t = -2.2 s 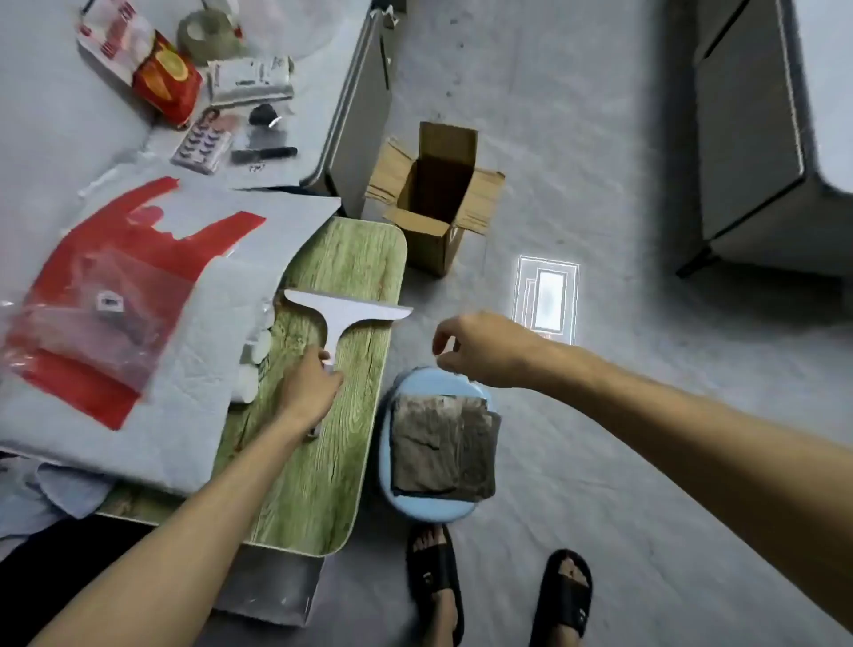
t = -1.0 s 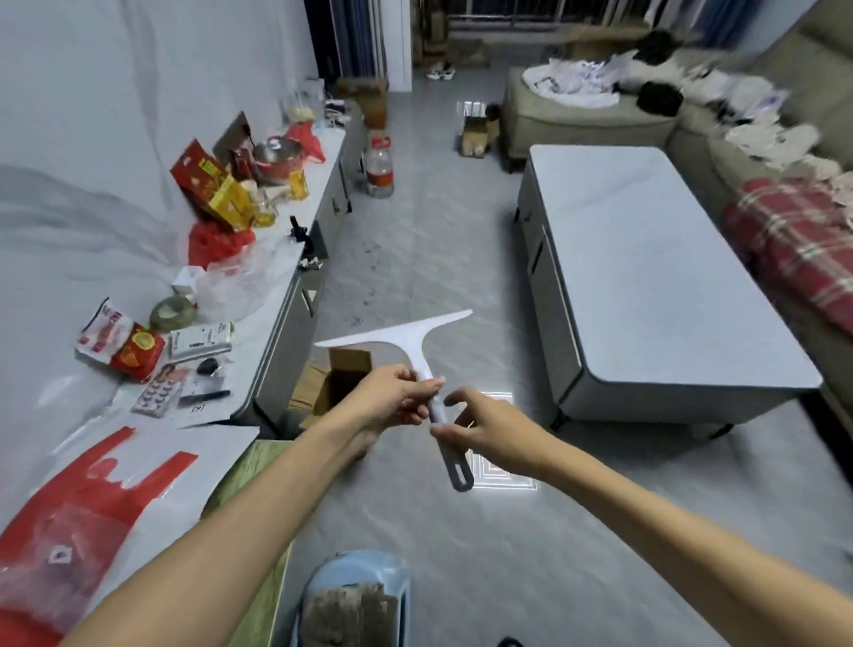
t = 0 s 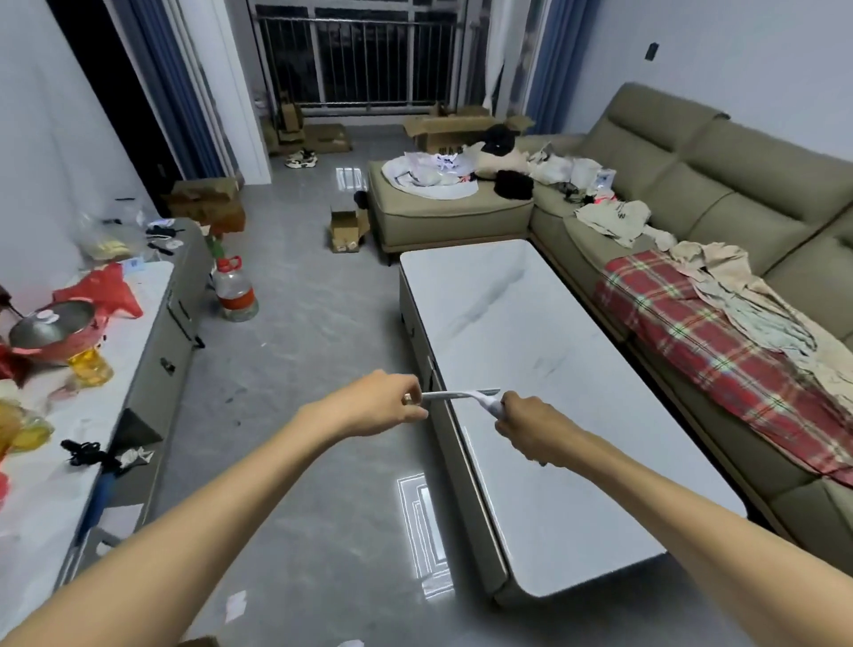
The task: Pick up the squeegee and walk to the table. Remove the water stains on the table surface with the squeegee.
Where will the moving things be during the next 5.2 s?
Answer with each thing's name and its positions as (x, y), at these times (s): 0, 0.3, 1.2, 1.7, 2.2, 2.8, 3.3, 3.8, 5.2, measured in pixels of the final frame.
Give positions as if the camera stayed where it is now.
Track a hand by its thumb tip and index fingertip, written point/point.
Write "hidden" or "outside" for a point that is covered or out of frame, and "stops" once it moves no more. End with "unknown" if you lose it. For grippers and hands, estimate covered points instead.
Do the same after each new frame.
white plastic squeegee: (480, 398) (468, 310) (458, 185) (490, 207) (523, 224) (518, 235) (526, 234) (506, 243) (477, 232)
left hand: (425, 415)/(416, 412) (436, 301)/(428, 303) (430, 175)/(426, 179) (458, 194)/(460, 197) (468, 243)/(472, 242) (470, 249)/(472, 251) (469, 248)/(472, 249) (468, 248)/(472, 249) (456, 231)/(456, 230)
right hand: (502, 417)/(506, 417) (479, 313)/(480, 319) (465, 201)/(464, 203) (490, 212)/(491, 212) (519, 233)/(523, 229) (514, 242)/(520, 239) (522, 239)/(525, 239) (500, 247)/(507, 246) (479, 237)/(481, 234)

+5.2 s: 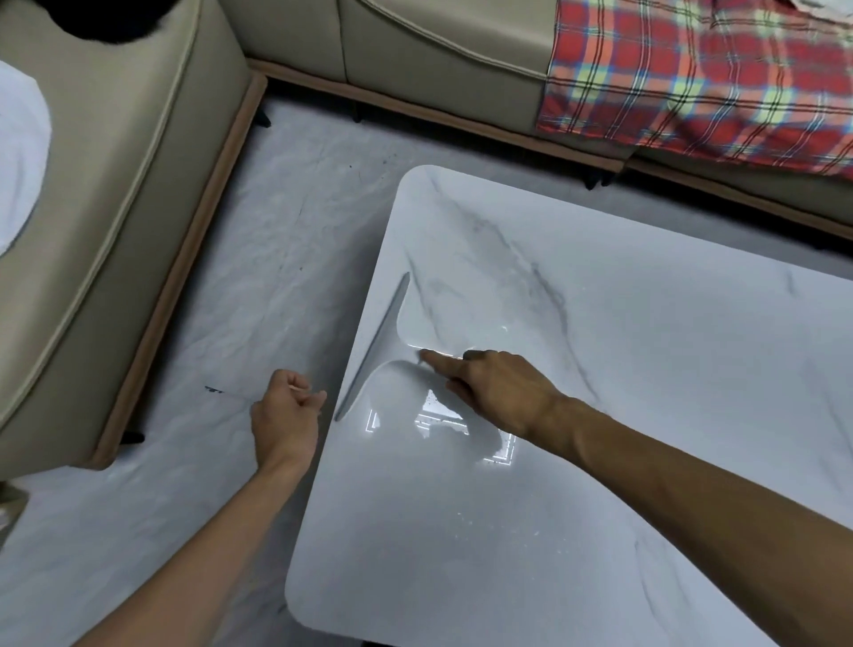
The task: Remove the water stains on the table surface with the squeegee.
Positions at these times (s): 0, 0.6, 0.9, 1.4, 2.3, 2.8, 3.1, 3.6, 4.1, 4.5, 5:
white plastic squeegee: (404, 352) (442, 418) (412, 442) (427, 486) (376, 615) (478, 580) (480, 616) (491, 606) (569, 610) (381, 609) (601, 529)
left hand: (312, 392)/(307, 391) (343, 424)/(340, 401) (338, 444)/(339, 424) (320, 455)/(320, 440) (254, 599)/(266, 585) (330, 629)/(323, 574) (322, 614)/(321, 589) (334, 602)/(337, 578) (378, 605)/(376, 572) (323, 595)/(316, 571) (392, 567)/(387, 540)
right hand: (448, 374)/(419, 346) (495, 435)/(465, 407) (471, 451)/(439, 434) (483, 494)/(450, 467) (428, 614)/(390, 589) (547, 583)/(510, 562) (538, 624)/(502, 595) (562, 593)/(518, 583) (630, 622)/(590, 603) (438, 580)/(400, 572) (665, 550)/(631, 516)

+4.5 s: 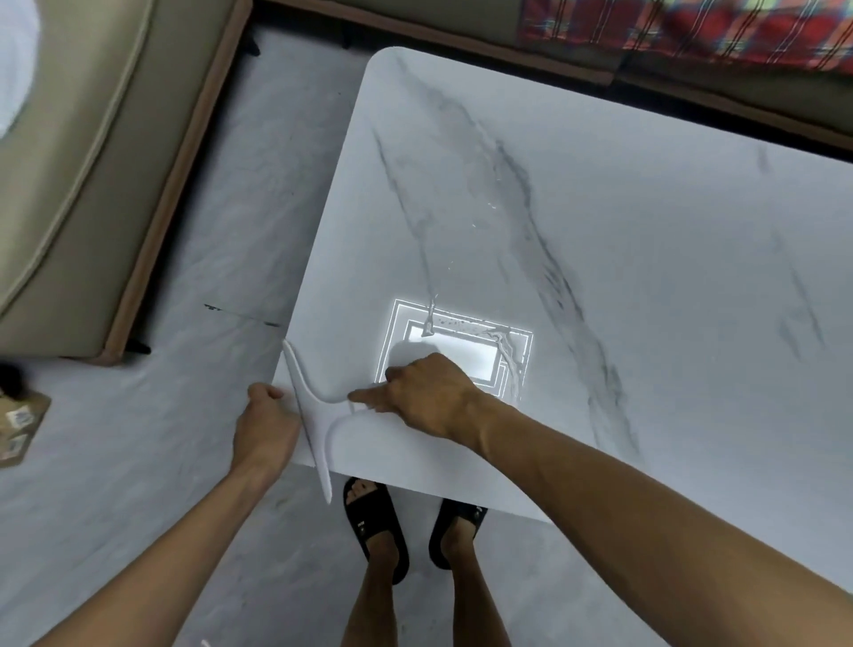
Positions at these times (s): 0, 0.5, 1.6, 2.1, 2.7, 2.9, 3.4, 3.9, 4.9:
white plastic squeegee: (335, 411) (538, 347) (577, 227) (528, 203) (555, 75) (582, 133) (632, 71) (670, 180) (672, 105)
left hand: (288, 411)/(282, 394) (351, 394)/(347, 373) (416, 286)/(415, 272) (419, 284)/(402, 280) (469, 257)/(445, 233) (473, 253)/(446, 232) (477, 251)/(451, 226) (479, 248)/(455, 232) (473, 286)/(466, 272)
right hand: (386, 391)/(354, 387) (593, 355)/(567, 336) (633, 216)/(597, 215) (583, 202)/(557, 195) (584, 100)/(571, 83) (628, 171)/(607, 138) (652, 98)/(643, 90) (709, 206)/(693, 190) (680, 126)/(670, 131)

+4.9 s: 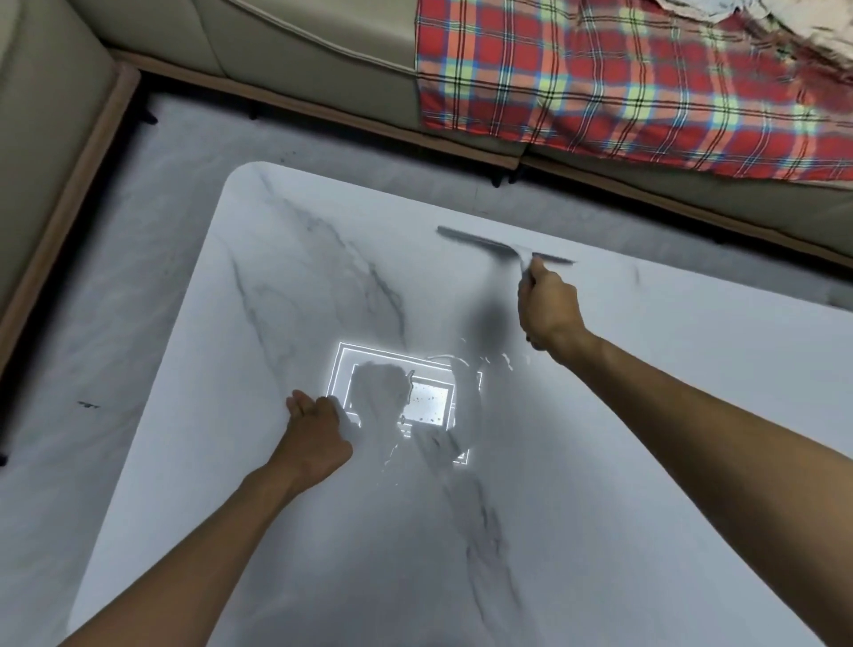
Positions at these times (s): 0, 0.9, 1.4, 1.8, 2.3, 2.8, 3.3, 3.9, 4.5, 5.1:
white plastic squeegee: (524, 255) (448, 460) (345, 503) (538, 503) (201, 611) (165, 588) (484, 492) outside outside (584, 630)
left hand: (331, 437)/(329, 413) (284, 517)/(274, 515) (265, 546)/(264, 502) (325, 554)/(328, 531) (136, 592)/(132, 573) (121, 589)/(115, 575) (273, 574)/(276, 563) (277, 635)/(289, 638) outside outside
right hand: (531, 279)/(527, 276) (480, 513)/(464, 466) (399, 514)/(368, 486) (599, 538)/(575, 499) (258, 591)/(217, 583) (233, 548)/(186, 547) (547, 535)/(528, 499) (415, 642)/(377, 621) outside outside/(633, 632)

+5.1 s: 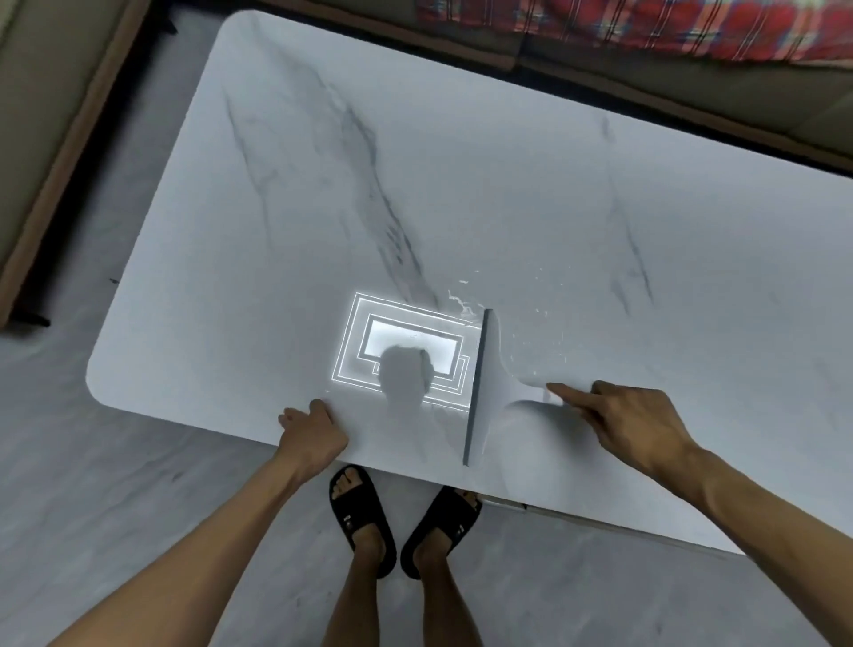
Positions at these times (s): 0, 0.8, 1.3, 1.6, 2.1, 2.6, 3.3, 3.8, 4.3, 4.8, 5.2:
white plastic squeegee: (513, 391) (353, 411) (531, 336) (411, 310) (607, 247) (401, 311) (583, 197) (570, 88) (628, 96) (654, 169) (698, 97)
left hand: (320, 442)/(314, 420) (295, 412)/(297, 402) (339, 355)/(335, 357) (330, 322)/(334, 319) (440, 278)/(440, 285) (335, 279)/(328, 273) (446, 248)/(449, 243) (471, 242)/(454, 238) (482, 243)/(465, 237) (481, 247)/(460, 239) (492, 268)/(483, 270)
right hand: (580, 408)/(555, 387) (425, 405)/(387, 388) (587, 345)/(566, 329) (463, 309)/(442, 300) (665, 255)/(638, 242) (455, 301)/(422, 297) (638, 205)/(615, 193) (599, 125)/(588, 108) (658, 116)/(647, 111) (690, 212)/(674, 186) (702, 124)/(694, 128)

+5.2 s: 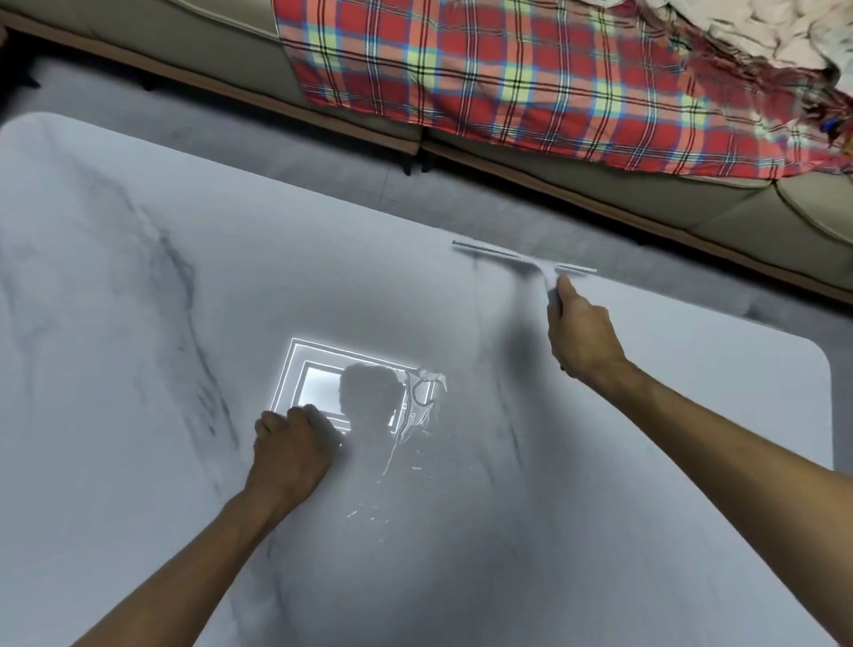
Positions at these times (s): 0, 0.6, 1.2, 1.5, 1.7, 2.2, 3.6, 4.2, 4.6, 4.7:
white plastic squeegee: (546, 267) (523, 341) (447, 391) (486, 488) (411, 508) (170, 646) outside outside outside outside
left hand: (317, 451)/(315, 443) (326, 462)/(313, 430) (315, 472)/(303, 439) (281, 550)/(285, 533) (249, 567)/(247, 579) (146, 639)/(145, 621) outside outside outside outside
right hand: (549, 300)/(547, 296) (536, 370)/(542, 340) (484, 457)/(471, 408) (532, 539)/(510, 489) (463, 555)/(446, 501) (239, 626)/(204, 604) outside outside outside outside

